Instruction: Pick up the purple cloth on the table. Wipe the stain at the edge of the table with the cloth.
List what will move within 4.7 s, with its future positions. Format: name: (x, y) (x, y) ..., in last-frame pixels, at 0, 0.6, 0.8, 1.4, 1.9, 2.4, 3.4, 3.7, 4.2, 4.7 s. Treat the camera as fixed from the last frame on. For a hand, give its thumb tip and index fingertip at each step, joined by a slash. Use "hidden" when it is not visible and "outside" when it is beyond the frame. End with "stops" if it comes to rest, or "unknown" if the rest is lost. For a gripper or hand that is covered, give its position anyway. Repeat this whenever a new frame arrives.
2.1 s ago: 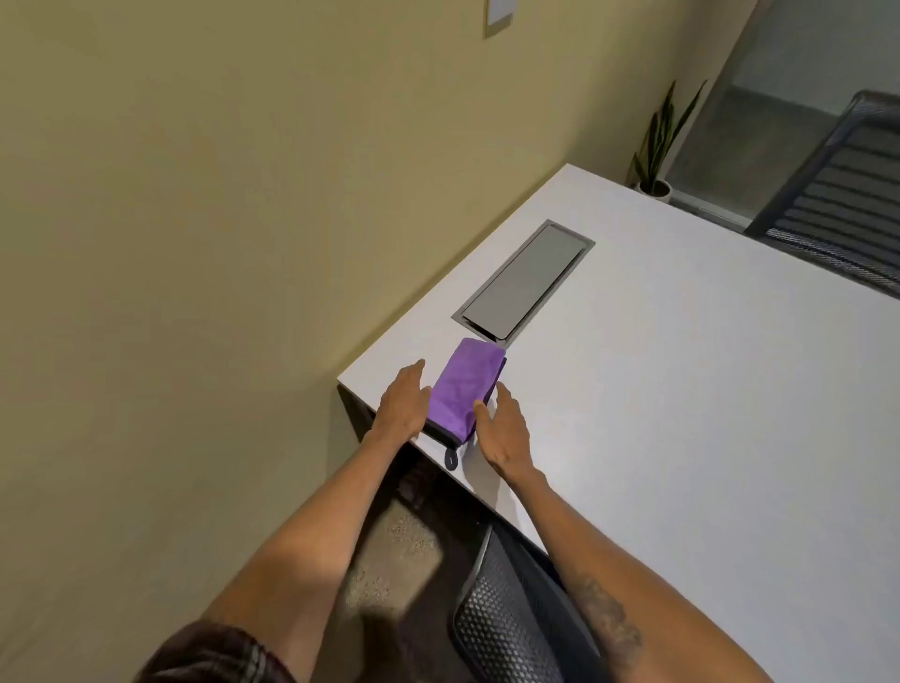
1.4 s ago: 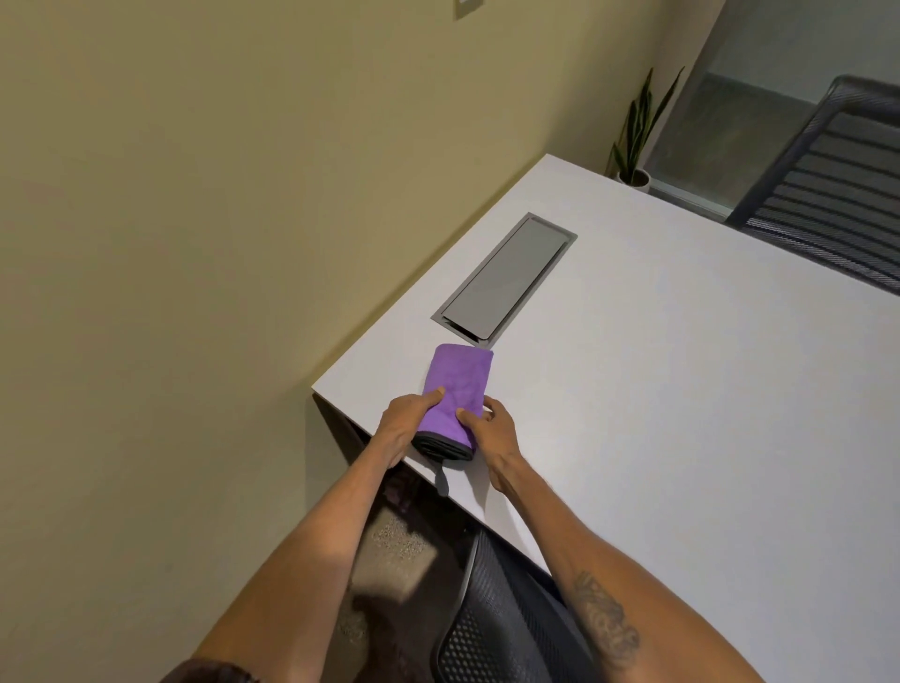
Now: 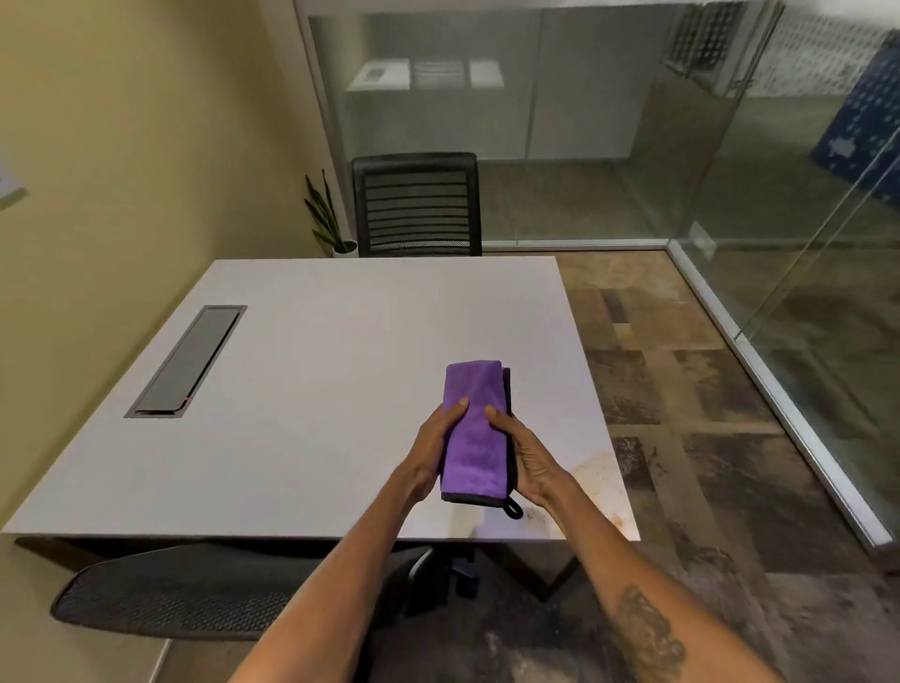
purple cloth with black trim: (475, 432) (618, 482) (658, 495) (627, 460) (612, 422) (607, 425) (614, 446) (627, 483) (636, 535) (621, 551)
left hand: (480, 402)/(486, 410) (583, 456)/(568, 442) (544, 457)/(535, 444) (468, 463)/(456, 436) (465, 467)/(459, 446) (466, 467)/(459, 444) (471, 468)/(470, 442) stops
right hand: (484, 415)/(475, 413) (623, 470)/(620, 471) (654, 482)/(661, 474) (624, 449)/(644, 426) (608, 411)/(622, 389) (591, 406)/(596, 394) (599, 428)/(602, 415) (611, 458)/(616, 442) (622, 507)/(629, 494) (630, 530)/(653, 529)

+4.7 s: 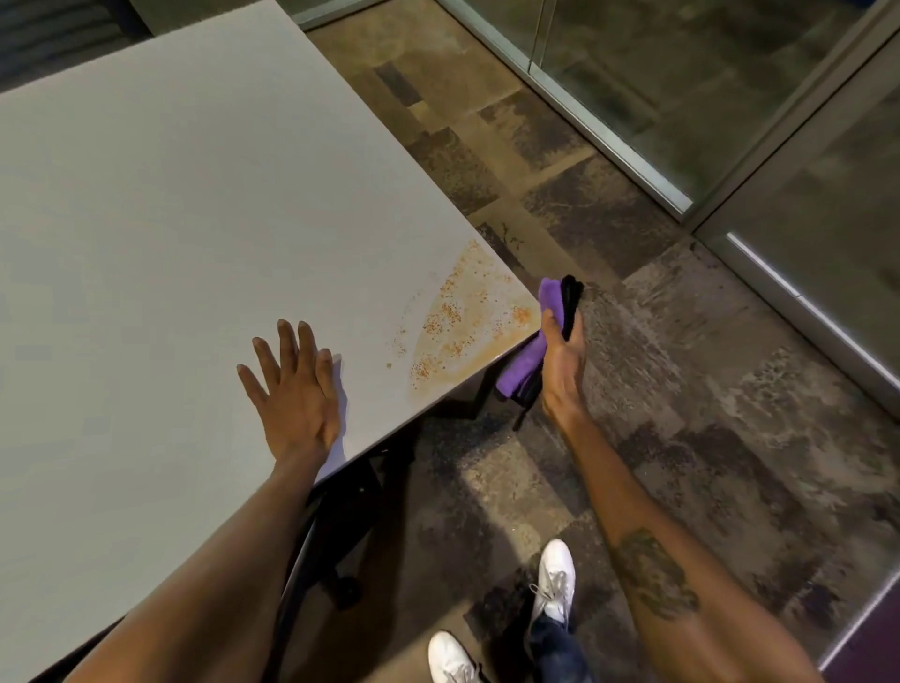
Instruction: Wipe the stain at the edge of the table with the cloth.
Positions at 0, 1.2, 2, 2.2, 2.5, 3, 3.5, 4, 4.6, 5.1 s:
purple cloth with black trim: (540, 342) (421, 418) (547, 301) (535, 286) (502, 231) (453, 221) (489, 260) (502, 296) (433, 266) (477, 303)
left hand: (318, 356)/(298, 330) (325, 355)/(306, 321) (346, 350)/(323, 316) (349, 348)/(324, 314) (348, 345)/(323, 313) (341, 348)/(320, 314) (335, 351)/(309, 320) (324, 363)/(294, 338) (320, 361)/(284, 340) (316, 391)/(293, 362)
right hand: (541, 314)/(561, 297) (424, 402)/(465, 403) (552, 290)/(587, 269) (532, 272)/(547, 239) (495, 228)/(499, 190) (429, 236)/(416, 191) (466, 281)/(452, 238) (455, 281)/(483, 247) (392, 287)/(384, 246) (439, 323)/(427, 278)

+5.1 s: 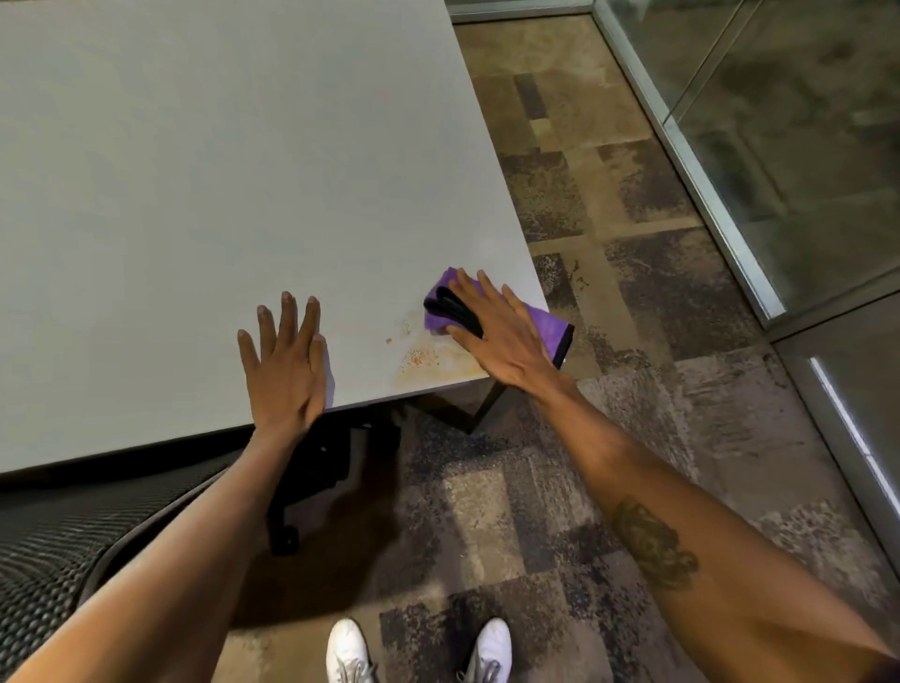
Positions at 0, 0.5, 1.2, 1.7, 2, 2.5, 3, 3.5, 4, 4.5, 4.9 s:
purple cloth with black trim: (495, 317) (424, 337) (449, 333) (412, 383) (414, 389) (526, 372) (486, 392) (428, 384) (577, 368) (628, 362) (607, 265)
left hand: (311, 336)/(304, 303) (312, 339)/(299, 303) (312, 336)/(302, 303) (313, 337)/(304, 301) (313, 337)/(307, 301) (311, 338)/(307, 301) (313, 336)/(306, 299) (314, 338)/(309, 300) (318, 336)/(308, 306) (425, 333)/(405, 310) (561, 199)/(552, 224)
right hand: (450, 321)/(458, 275) (376, 353)/(379, 308) (401, 349)/(403, 301) (393, 408)/(345, 383) (424, 402)/(345, 391) (527, 383)/(463, 376) (475, 418)/(411, 395) (419, 407)/(369, 407) (567, 389)/(512, 375) (621, 350)/(606, 290) (623, 198)/(631, 156)

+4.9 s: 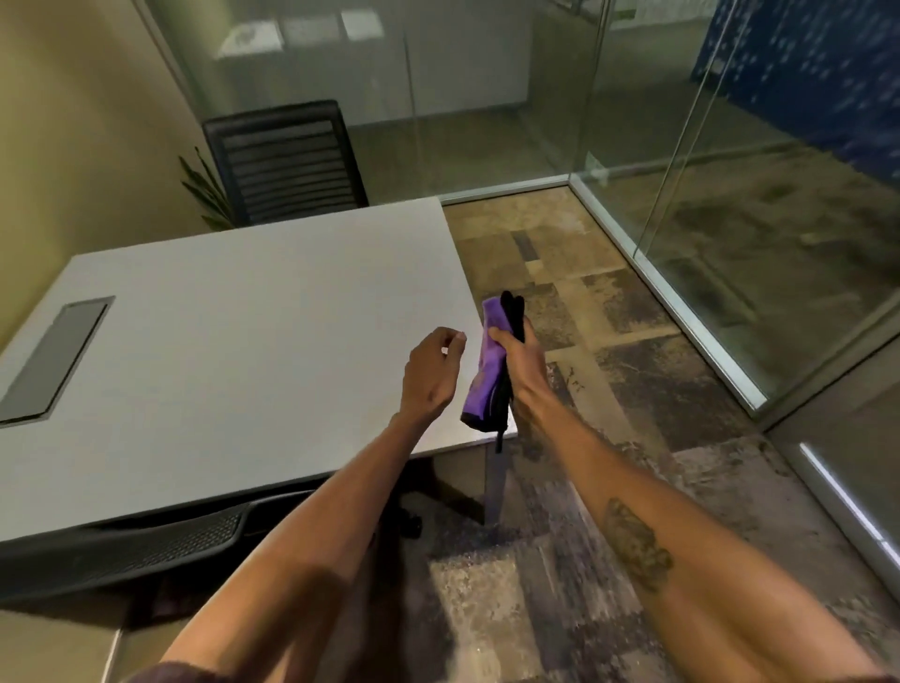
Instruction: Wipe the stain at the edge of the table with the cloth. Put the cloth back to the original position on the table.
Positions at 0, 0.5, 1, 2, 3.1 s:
purple cloth with black trim: (494, 363) (461, 327) (328, 326) outside outside
left hand: (459, 335)/(463, 346) (451, 292)/(431, 290) (317, 315)/(307, 309) outside outside
right hand: (492, 333)/(499, 313) (464, 292)/(475, 289) (328, 297)/(345, 295) (17, 383)/(26, 389) outside

